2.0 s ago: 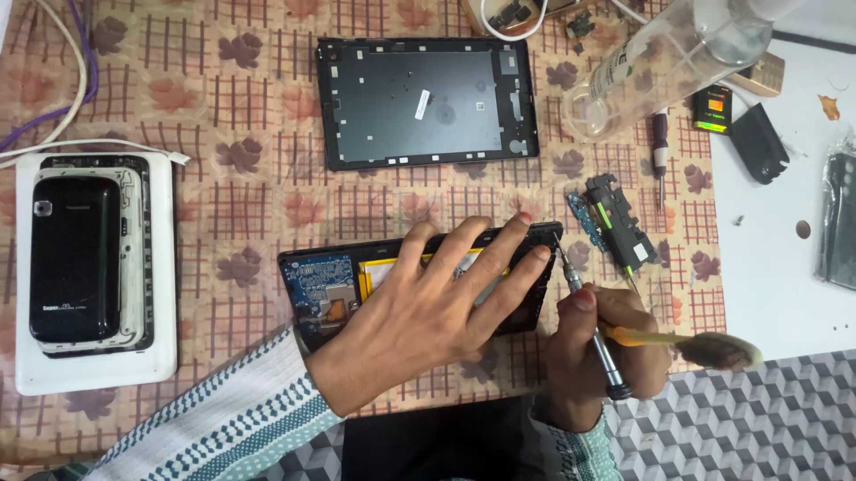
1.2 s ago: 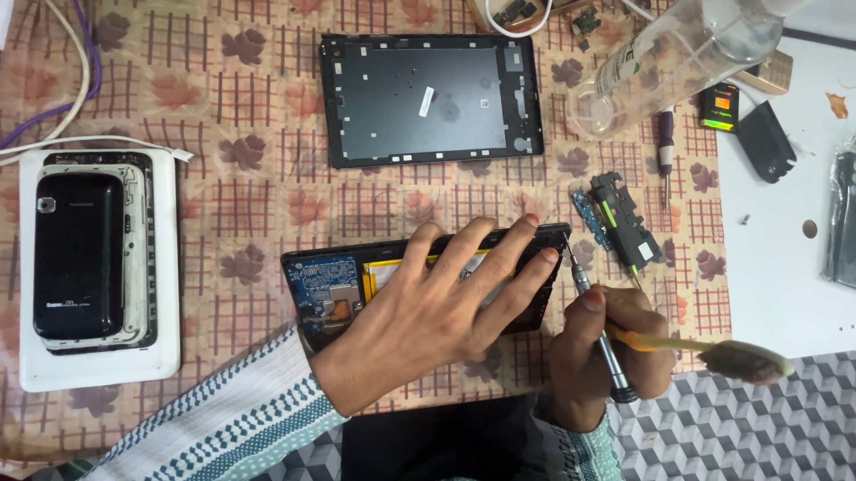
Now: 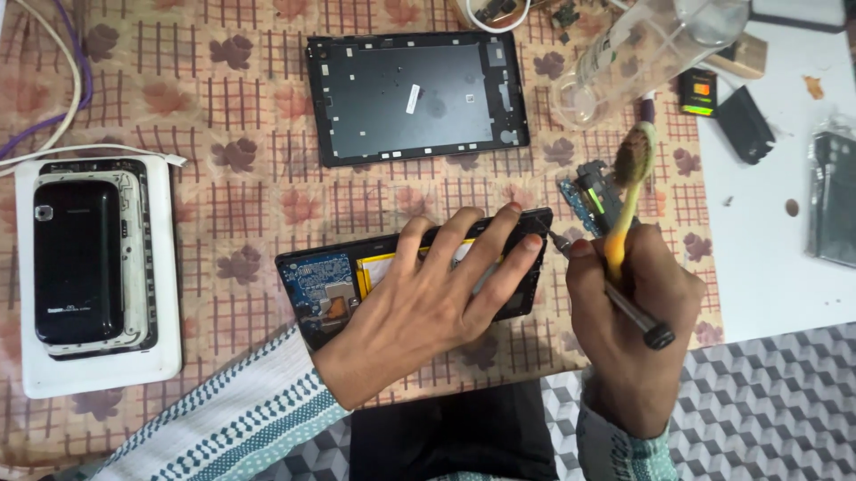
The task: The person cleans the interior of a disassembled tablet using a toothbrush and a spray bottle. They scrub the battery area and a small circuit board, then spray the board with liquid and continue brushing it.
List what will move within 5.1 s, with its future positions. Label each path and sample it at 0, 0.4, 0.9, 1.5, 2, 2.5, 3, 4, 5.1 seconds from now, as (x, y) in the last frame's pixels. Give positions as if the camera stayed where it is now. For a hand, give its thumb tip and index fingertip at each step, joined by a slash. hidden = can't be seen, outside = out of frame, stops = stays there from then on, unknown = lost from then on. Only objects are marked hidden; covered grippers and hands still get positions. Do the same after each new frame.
yellow toothbrush: (619, 234) (594, 246) (612, 235) (637, 227) (642, 259) (697, 228) (649, 198) (581, 255) (555, 263)
silver precision screwdriver: (609, 290) (541, 352) (517, 374) (565, 316) (587, 335) (699, 276) (660, 274) (670, 267) (670, 267)
left hand: (483, 277)/(525, 235) (475, 283)/(531, 232) (491, 295)/(530, 239) (477, 355)/(518, 223) (479, 362)/(510, 219) (486, 361)/(493, 221) (488, 358)/(490, 228) (484, 358)/(485, 214) (485, 362)/(481, 207)
right hand: (585, 249)/(610, 287) (563, 248)/(586, 283) (587, 235)/(583, 262) (598, 237)/(590, 249) (598, 264)/(588, 272) (660, 238)/(659, 243) (652, 202)/(661, 187) (592, 284)/(579, 251) (578, 287)/(548, 264)

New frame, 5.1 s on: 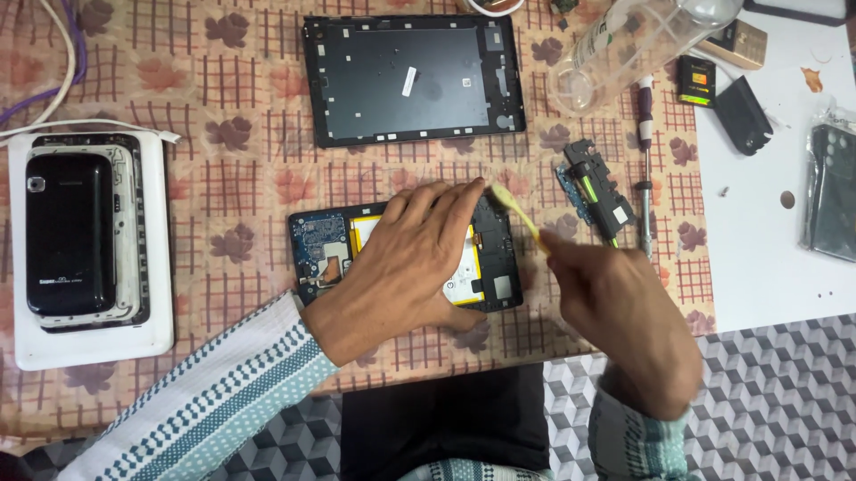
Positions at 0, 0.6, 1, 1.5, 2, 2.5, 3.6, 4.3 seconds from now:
yellow toothbrush: (543, 242) (596, 222) (548, 229) (518, 244) (507, 293) (509, 287) (506, 304) (497, 294)
left hand: (473, 336)/(471, 183) (474, 332)/(471, 185) (473, 334)/(470, 183) (474, 332)/(465, 176) (472, 336)/(465, 177) (468, 251)/(468, 197) (460, 245)/(463, 216) (456, 244)/(469, 200)
right hand: (565, 265)/(536, 244) (629, 249)/(601, 207) (561, 243)/(549, 226) (531, 265)/(519, 245) (515, 316)/(505, 277) (515, 309)/(506, 284) (517, 337)/(508, 302) (500, 327)/(497, 291)

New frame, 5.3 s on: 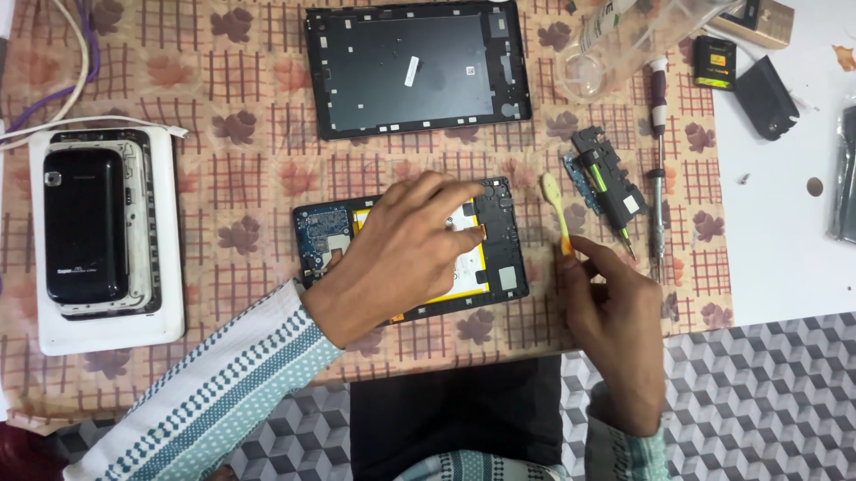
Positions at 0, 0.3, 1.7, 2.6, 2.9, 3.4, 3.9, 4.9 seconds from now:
yellow toothbrush: (566, 244) (569, 239) (519, 286) (509, 262) (504, 250) (507, 267) (506, 240) (501, 245)
left hand: (452, 249)/(475, 237) (440, 252)/(471, 231) (465, 254)/(459, 232) (464, 244)/(460, 229) (466, 242)/(462, 229) (471, 243)/(460, 228) (468, 242)/(458, 229) (467, 242)/(453, 234)
right hand: (571, 262)/(573, 240) (568, 251)/(575, 235) (531, 319)/(521, 282) (514, 296)/(507, 249) (511, 292)/(503, 248) (508, 311)/(504, 247) (511, 271)/(509, 224) (508, 285)/(504, 237)

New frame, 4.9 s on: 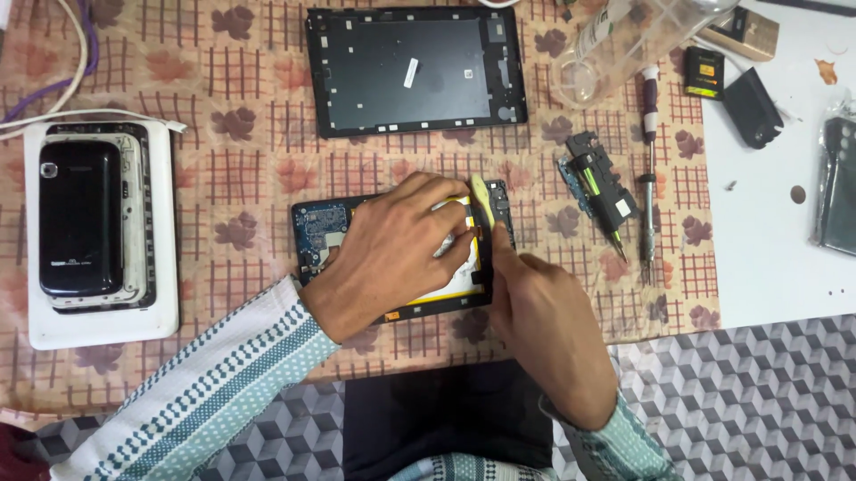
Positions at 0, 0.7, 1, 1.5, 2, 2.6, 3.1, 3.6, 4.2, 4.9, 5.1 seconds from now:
yellow toothbrush: (498, 240) (516, 233) (523, 240) (518, 230) (521, 235) (551, 218) (566, 219) (557, 219) (577, 243) (541, 282) (530, 256)
right hand: (504, 280)/(500, 232) (528, 271)/(516, 237) (528, 268)/(521, 238) (526, 266)/(523, 223) (531, 267)/(521, 229) (572, 235)/(554, 213) (593, 241)/(556, 217) (601, 238)/(563, 220) (604, 268)/(576, 235) (547, 298)/(537, 268) (542, 278)/(537, 251)

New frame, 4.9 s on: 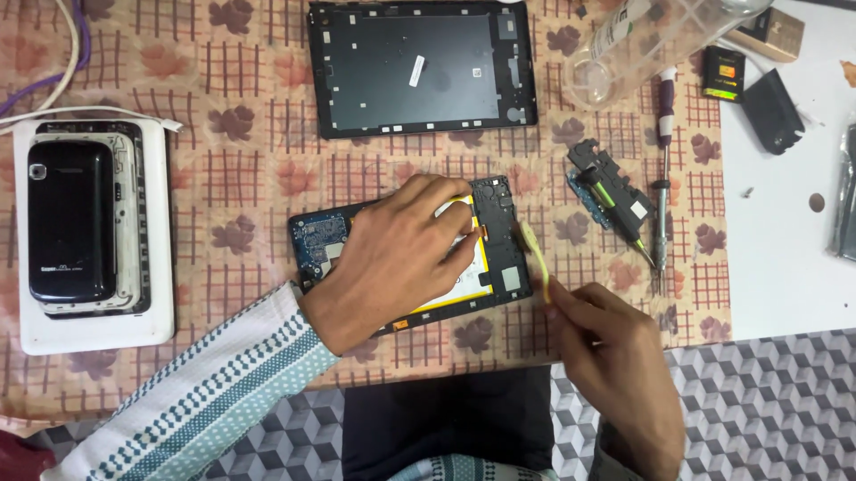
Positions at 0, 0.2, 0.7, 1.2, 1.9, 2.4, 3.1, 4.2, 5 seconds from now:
opened tablet with exposed battery: (408, 257) (408, 257) (408, 257) (408, 257) (408, 257) (408, 257) (408, 257) (407, 260) (401, 296)
yellow toothbrush: (547, 290) (535, 262) (526, 225) (543, 249) (543, 248) (536, 221) (509, 236) (572, 225) (585, 211)
left hand: (471, 236)/(456, 224) (472, 235)/(456, 220) (471, 235)/(456, 220) (470, 235)/(453, 228) (468, 235)/(451, 227) (468, 236)/(452, 231) (472, 236)/(457, 222) (494, 314)/(446, 180) (495, 310)/(450, 223)
right hand: (554, 307)/(543, 275) (548, 286)/(543, 257) (535, 243)/(530, 225) (538, 268)/(523, 248) (550, 268)/(538, 240) (544, 244)/(538, 214) (517, 259)/(509, 228) (584, 253)/(578, 224) (628, 233)/(592, 207)

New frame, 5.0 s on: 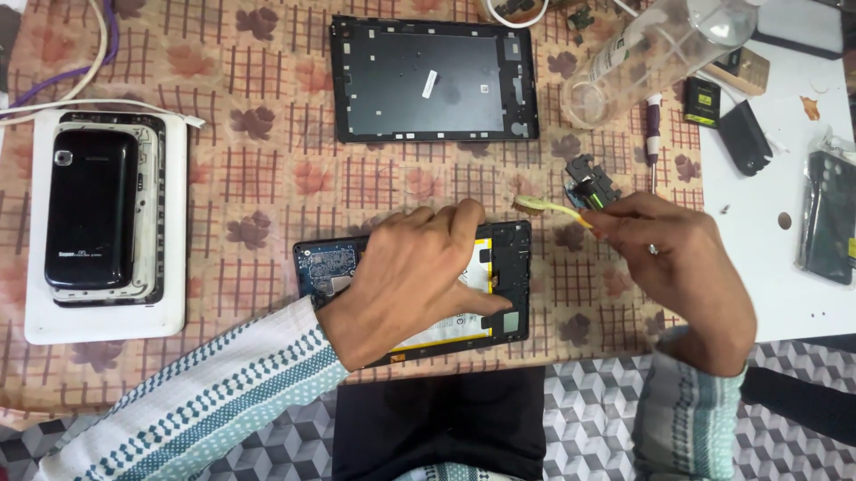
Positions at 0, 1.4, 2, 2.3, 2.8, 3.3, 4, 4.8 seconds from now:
opened tablet with exposed battery: (413, 294) (389, 279) (395, 307) (395, 307) (424, 236) (430, 227) stops
yellow toothbrush: (586, 222) (605, 264) (594, 245) (625, 256) (577, 223) (525, 234) (523, 221) (528, 249)
left hand: (499, 314)/(458, 228) (472, 237)/(429, 124) (480, 81)/(513, 54) outside (487, 273)/(474, 162) (481, 249)/(483, 199) (480, 245)/(489, 190) (481, 242)/(480, 201)
right hand: (626, 244)/(593, 218) (619, 278)/(615, 254) (595, 265)/(596, 253) (621, 270)/(614, 255) (584, 267)/(580, 229) (532, 267)/(526, 238) (531, 270)/(520, 228) (534, 287)/(519, 251)

